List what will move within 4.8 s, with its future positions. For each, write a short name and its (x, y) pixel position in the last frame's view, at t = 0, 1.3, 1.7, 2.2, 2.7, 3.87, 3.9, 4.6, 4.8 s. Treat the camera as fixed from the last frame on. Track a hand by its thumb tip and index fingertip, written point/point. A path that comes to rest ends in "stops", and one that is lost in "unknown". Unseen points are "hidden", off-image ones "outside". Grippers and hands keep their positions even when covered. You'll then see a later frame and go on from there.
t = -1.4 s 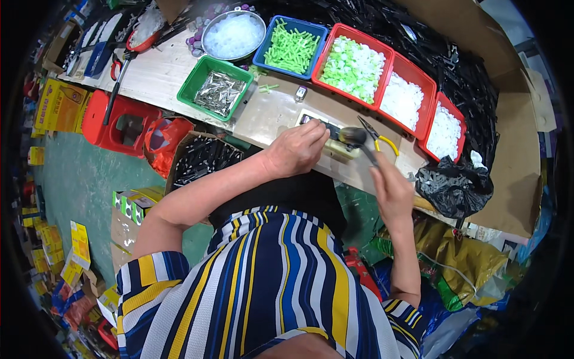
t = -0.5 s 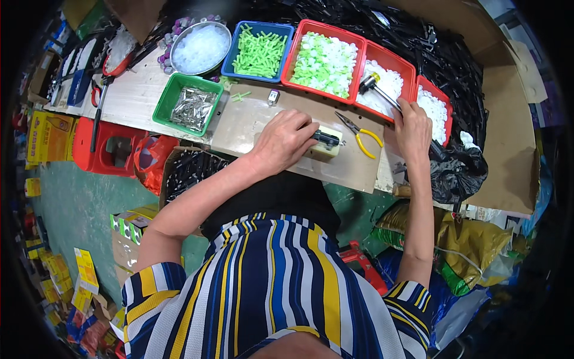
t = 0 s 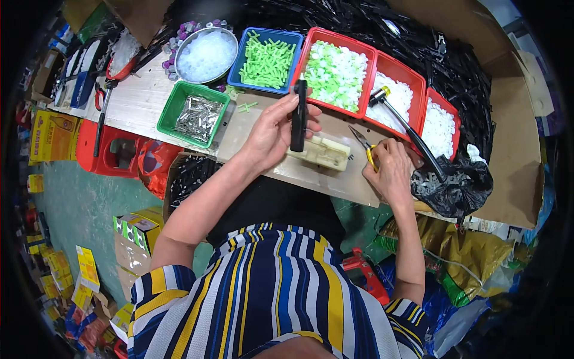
yellow-handled pliers: (369, 148) (359, 186) (342, 193) (369, 148) (365, 148) (352, 144) stops
black plastic gearbox housing: (299, 117) (319, 173) (296, 194) hidden hidden hidden hidden hidden hidden
left hand: (298, 98)/(313, 100) (325, 189)/(334, 179) (299, 202)/(307, 210) (241, 186)/(241, 172) (274, 7)/(283, 2) (285, 157)/(294, 143) (286, 163)/(298, 149) (291, 167)/(304, 153) (283, 162)/(298, 148)
right hand: (372, 162)/(377, 157) (363, 194)/(364, 192) (353, 198)/(353, 193) (374, 164)/(379, 150) (375, 170)/(381, 155) (328, 159)/(324, 147) (327, 159)/(322, 147) (334, 169)/(325, 149) (328, 168)/(320, 149)

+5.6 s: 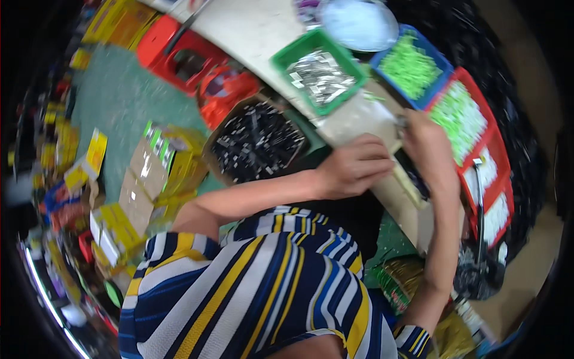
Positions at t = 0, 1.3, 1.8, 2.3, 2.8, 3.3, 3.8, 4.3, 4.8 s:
small silver and purple motor: (401, 123) (403, 156) (408, 160) (401, 157) stops
small green plastic gear: hidden hidden hidden hidden (451, 120) (446, 143) (425, 136) (419, 150) (420, 155)
small metal pin: hidden hidden hidden hidden hidden hidden (354, 80) (406, 149) (407, 151)
left hand: (384, 173)/(392, 163) (379, 162)/(387, 151) (386, 173)/(400, 162) (373, 136)/(388, 120) (320, 78)/(319, 76) (322, 80)/(319, 74) (349, 82)/(347, 77) (405, 158)/(409, 144) (405, 162)/(411, 146)
right hand: (409, 129)/(407, 118) (405, 167)/(413, 157) (410, 171)/(415, 155) (447, 120)/(450, 116) (454, 124)/(456, 124) (449, 144)/(451, 143) (427, 140)/(429, 137) (418, 154)/(423, 152) (417, 160)/(425, 160)

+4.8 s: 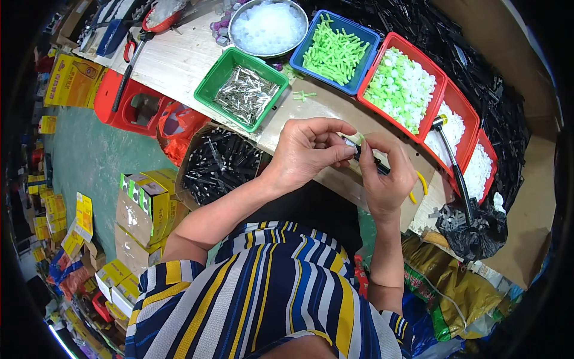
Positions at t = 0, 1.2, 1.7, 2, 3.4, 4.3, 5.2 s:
small green plastic gear: (360, 140) (363, 156) stops
small metal pin: (348, 139) (360, 154) hidden hidden hidden hidden hidden
small white plastic gear: hidden hidden hidden hidden hidden (436, 137) (366, 155)
small metal pin: hidden hidden hidden hidden hidden (271, 92) (363, 157)
left hand: (349, 150)/(353, 132) (346, 172)/(356, 146) (347, 178)/(359, 160) (348, 177)/(359, 159) (272, 103)/(271, 93) (263, 96)/(260, 92) (359, 164)/(360, 156)
right hand: (362, 145)/(370, 142) (370, 161)/(374, 155) (369, 157)/(372, 152) (368, 158)/(372, 153) (438, 144)/(436, 135) (434, 140)/(435, 138) (370, 163)/(372, 160)

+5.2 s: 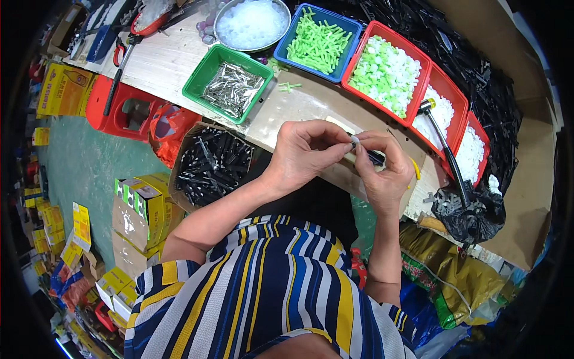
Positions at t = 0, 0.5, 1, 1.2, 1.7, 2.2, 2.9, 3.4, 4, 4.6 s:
small white plastic gear: (354, 140) (348, 150) (347, 153) (353, 146) (354, 148) (353, 145) (354, 147) hidden hidden hidden
small metal pin: (351, 142) (345, 148) (345, 152) hidden hidden hidden hidden hidden hidden hidden
left hand: (347, 149)/(348, 141) (343, 155)/(349, 133) (344, 165)/(352, 146) (339, 159)/(346, 137) (333, 165)/(347, 153) (336, 162)/(348, 148) (336, 161)/(348, 149) (324, 162)/(341, 149) (257, 90)/(262, 74) (225, 85)/(223, 82)
right hand: (359, 148)/(361, 144) (355, 156)/(358, 151) (354, 162)/(357, 154) (362, 153)/(363, 148) (359, 151)/(362, 146) (358, 150)/(359, 144) (363, 151)/(363, 139) (401, 160)/(400, 148) (466, 156)/(469, 151) (474, 154)/(473, 153)

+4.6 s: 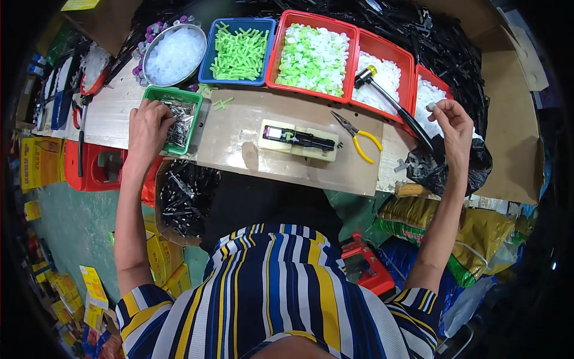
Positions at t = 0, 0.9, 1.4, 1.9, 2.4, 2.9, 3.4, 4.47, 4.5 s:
small white plastic gear: (431, 107) (291, 141) (290, 146) (289, 148) (290, 148) (292, 148) (287, 152) (295, 155) (295, 155)
small metal pin: hidden (282, 147) (286, 150) (284, 152) (285, 151) (287, 152) (284, 155) (294, 156) (295, 156)
left hand: (169, 120)/(167, 118) (273, 156)/(270, 148) (277, 161)/(282, 154) (274, 166)/(282, 157) (274, 169)/(283, 157) (273, 172)/(284, 160) (274, 174)/(285, 161) (293, 167)/(293, 146) (294, 167)/(294, 146)
right hand: (435, 107)/(434, 107) (295, 146)/(296, 141) (295, 152)/(297, 145) (293, 153)/(295, 145) (293, 154)/(295, 145) (296, 154)/(296, 147) (293, 155)/(293, 148) (302, 161)/(303, 154) (302, 161)/(303, 153)

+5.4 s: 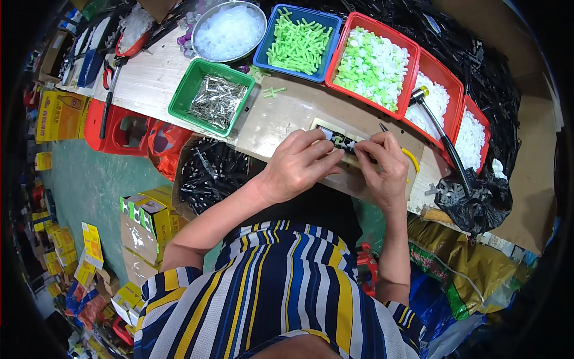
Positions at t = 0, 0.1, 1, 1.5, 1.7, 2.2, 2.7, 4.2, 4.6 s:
left hand: (333, 171)/(342, 152) (331, 171)/(341, 154) (336, 170)/(347, 152) (331, 165)/(344, 152) (330, 164)/(341, 152) (330, 166)/(342, 153) (329, 165)/(342, 154) (319, 161)/(334, 149) (267, 127)/(274, 112)
right hand: (359, 150)/(361, 144) (359, 150)/(360, 145) (363, 163)/(356, 146) (366, 160)/(366, 146) (358, 158)/(359, 148) (355, 157)/(357, 151) (352, 155)/(355, 147) (441, 185)/(442, 181) (427, 190)/(432, 181)

